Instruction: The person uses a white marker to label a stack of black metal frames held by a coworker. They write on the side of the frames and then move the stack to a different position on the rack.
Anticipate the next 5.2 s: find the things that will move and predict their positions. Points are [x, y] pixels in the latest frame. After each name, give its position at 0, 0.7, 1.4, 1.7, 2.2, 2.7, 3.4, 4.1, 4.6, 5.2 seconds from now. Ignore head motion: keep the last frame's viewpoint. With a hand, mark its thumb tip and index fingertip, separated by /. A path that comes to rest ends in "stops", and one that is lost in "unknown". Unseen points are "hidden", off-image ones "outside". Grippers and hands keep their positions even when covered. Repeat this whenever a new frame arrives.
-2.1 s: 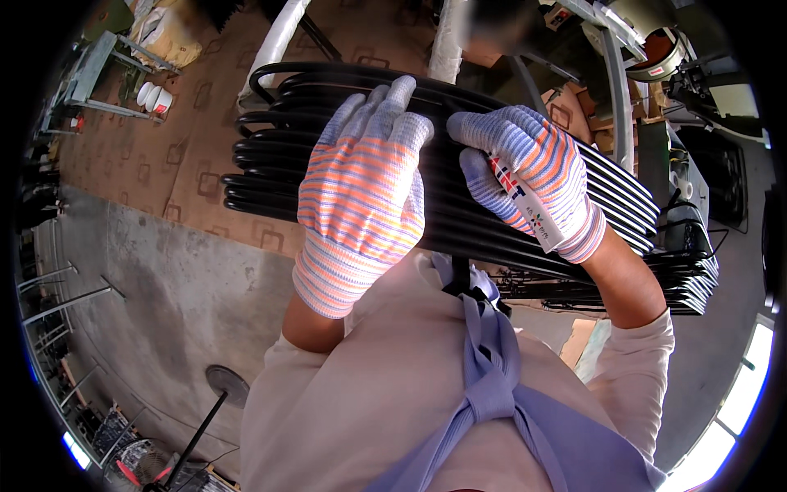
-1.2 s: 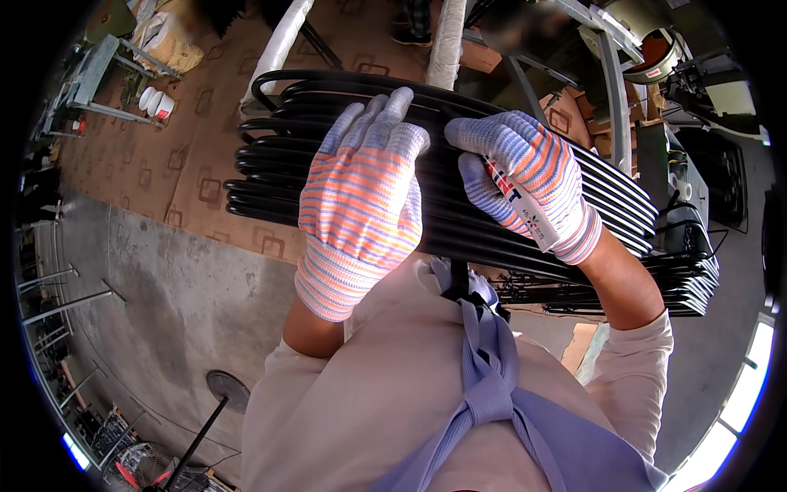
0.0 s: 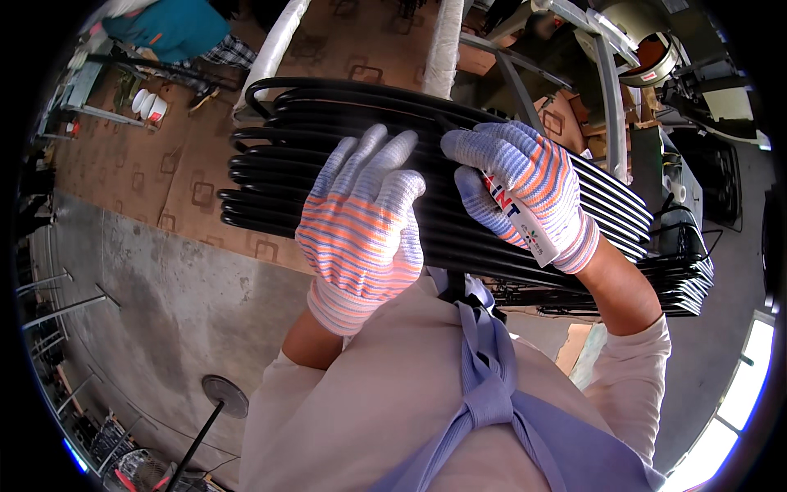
white paint marker: [504, 200] [635, 185] [672, 299] [666, 293] [663, 279] [630, 259] [533, 211] [594, 223] [567, 57] [470, 29]
left hand: [399, 190]/[409, 186] [399, 188]/[410, 185] [405, 180]/[414, 176] [404, 182]/[413, 180] [405, 176]/[413, 173] [428, 202]/[428, 188] [408, 176]/[425, 156] [423, 193]/[416, 193] [403, 188]/[413, 185] [395, 157]/[408, 150]
right hand: [468, 173]/[456, 143] [612, 156]/[607, 136] [686, 301]/[680, 275] [680, 293]/[672, 267] [677, 278]/[668, 253] [658, 243]/[675, 231] [507, 187]/[500, 158] [541, 211]/[527, 176] [553, 58]/[517, 55] [437, 58]/[428, 65]

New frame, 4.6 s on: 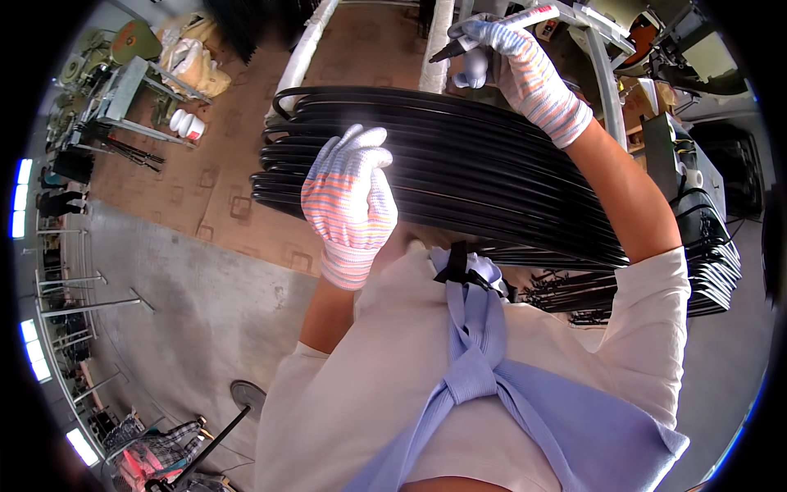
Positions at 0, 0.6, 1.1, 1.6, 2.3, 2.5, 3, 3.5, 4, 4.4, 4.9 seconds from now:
white paint marker: [498, 28] [417, 29] [418, 39] [418, 42] [425, 41] [474, 56] [463, 163] [442, 153] [477, 174] [516, 26] [509, 120]
left hand: [374, 158]/[382, 155] [371, 138]/[380, 131] [371, 135]/[379, 103] [371, 138]/[380, 106] [373, 136]/[382, 108] [359, 134]/[368, 114] [367, 105]/[368, 77] [363, 113]/[366, 85] [372, 107]/[371, 82] [370, 103]/[363, 88] [360, 93]/[351, 93]
right hand: [482, 32]/[459, 39] [392, 56]/[393, 65] [397, 62]/[432, 80] [395, 63]/[435, 81] [406, 48]/[394, 51] [449, 64]/[431, 54] [446, 158]/[438, 144] [419, 151]/[422, 154] [464, 185]/[465, 159] [513, 28]/[488, 18] [463, 122]/[450, 98]

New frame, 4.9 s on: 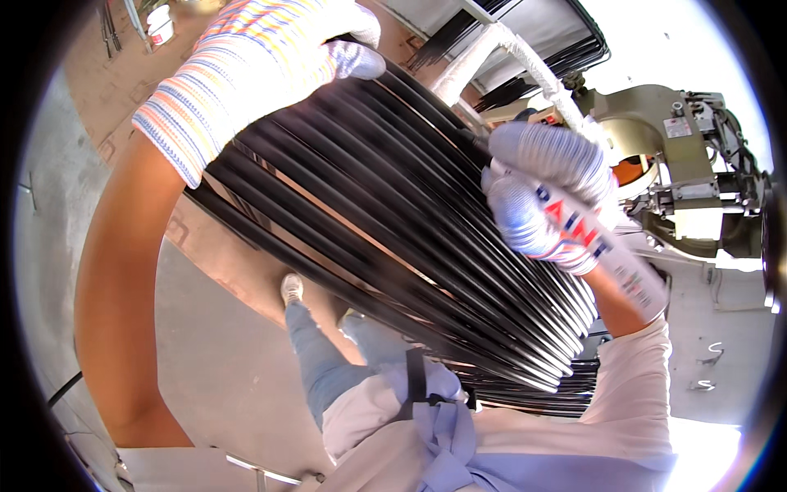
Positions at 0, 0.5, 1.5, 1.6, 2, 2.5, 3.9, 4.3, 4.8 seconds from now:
white paint marker: [568, 221] [527, 217] [555, 254] [562, 322] [529, 369] [587, 400] [533, 100] [599, 120] [637, 200]
left hand: [356, 55]/[342, 50] [359, 53]/[337, 46] [353, 56]/[360, 36] [352, 53]/[363, 33] [339, 57]/[353, 37] [307, 56]/[310, 33] [447, 277]/[468, 219] [392, 183]/[409, 106] [522, 320]/[519, 248]
right hand: [494, 185]/[498, 141] [437, 169]/[452, 156] [454, 218]/[480, 198] [471, 276]/[495, 245] [475, 340]/[498, 317] [543, 369]/[564, 358] [565, 90]/[521, 95] [626, 96]/[594, 108] [650, 208]/[629, 180]

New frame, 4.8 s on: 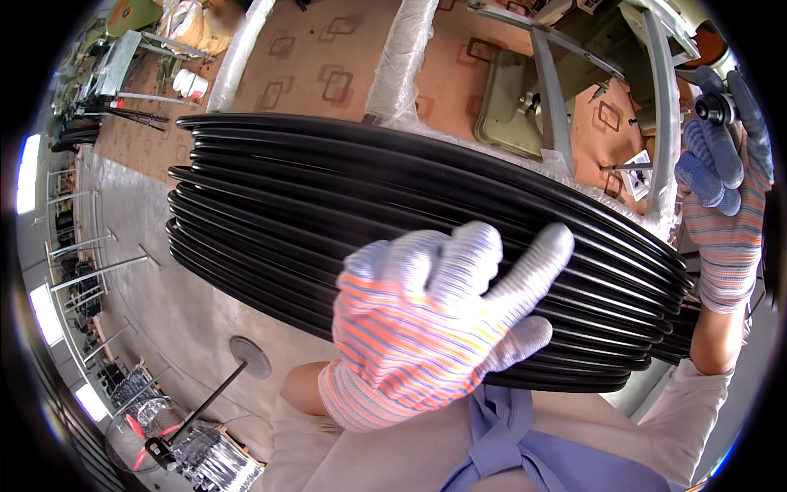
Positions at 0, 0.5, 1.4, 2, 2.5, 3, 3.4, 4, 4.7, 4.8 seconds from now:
white paint marker: [732, 117] [708, 151] [572, 276] [603, 249] [541, 327] [510, 330] [551, 372] [720, 221] [689, 225] [671, 224]
black U-shaped metal tube frame: [387, 133] [387, 133] [387, 133] [387, 133] [387, 133] [387, 133] [387, 133] [387, 133] [387, 133] [427, 137]
left hand: [545, 321]/[541, 225] [425, 252]/[394, 169] [434, 273]/[400, 190] [442, 271]/[409, 186] [432, 277]/[404, 197] [416, 276]/[396, 201] [405, 274]/[397, 202] [399, 253]/[372, 161] [411, 148]/[450, 104] [440, 171]/[462, 140]
right hand: [749, 132]/[713, 84] [726, 142]/[677, 96] [498, 248]/[512, 188] [522, 285]/[548, 166] [520, 285]/[491, 249] [489, 272]/[465, 252] [527, 316]/[529, 294] [738, 210]/[702, 177] [647, 217]/[646, 160] [633, 231]/[639, 172]

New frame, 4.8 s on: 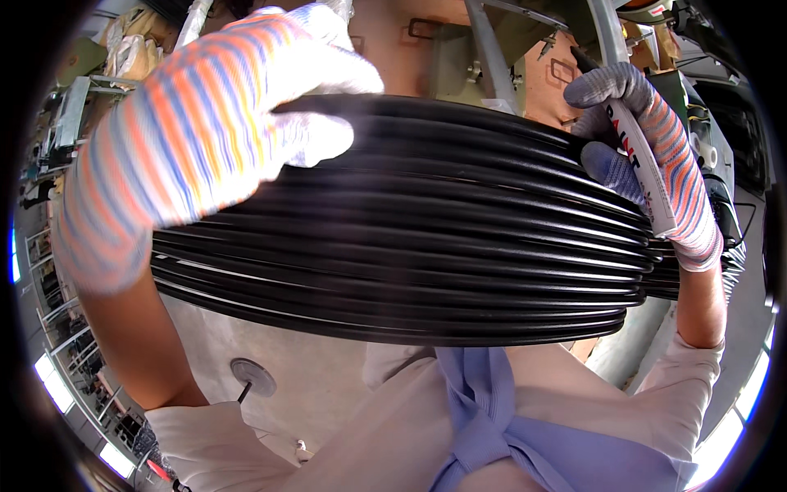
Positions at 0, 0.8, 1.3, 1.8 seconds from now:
white paint marker: [627, 138] [666, 126] [666, 126] [500, 239]
black U-shaped metal tube frame: [344, 101] [374, 65] [352, 74] [343, 85]
left hand: [352, 124]/[371, 91] [518, 111]/[436, 82] [315, 81]/[342, 64] [315, 87]/[353, 57]
right hand: [586, 152]/[579, 93] [613, 140]/[623, 80] [618, 128]/[617, 78] [499, 225]/[466, 202]

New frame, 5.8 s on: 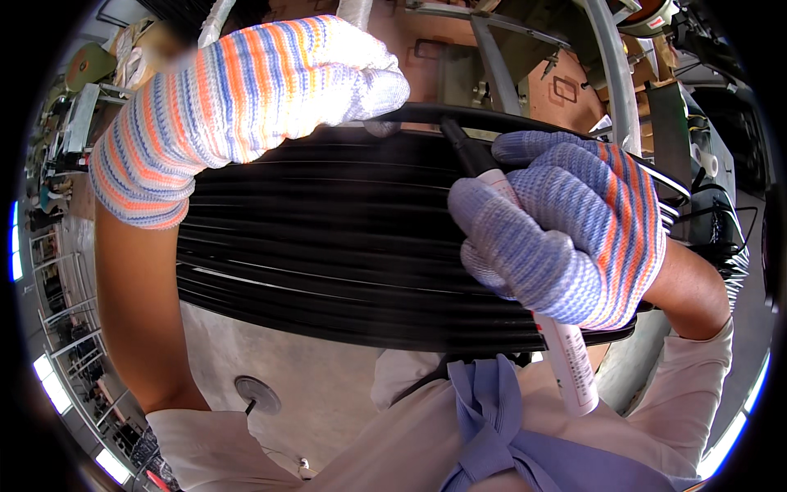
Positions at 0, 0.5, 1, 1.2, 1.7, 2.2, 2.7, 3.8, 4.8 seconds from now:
white paint marker: [526, 258] [509, 259] [509, 253] [518, 299] [610, 285] [650, 310] [686, 282] [717, 295] [671, 301]
black U-shaped metal tube frame: hidden [358, 112] [359, 110] [358, 116] [365, 114] [369, 119] [358, 115] [512, 121] [512, 121]
right hand: [487, 254]/[458, 208] [480, 257]/[443, 210] [471, 255]/[445, 213] [480, 276]/[474, 265] [572, 265]/[586, 238] [609, 291]/[636, 263] [644, 256]/[654, 220] [727, 295]/[718, 259] [680, 279]/[683, 252]

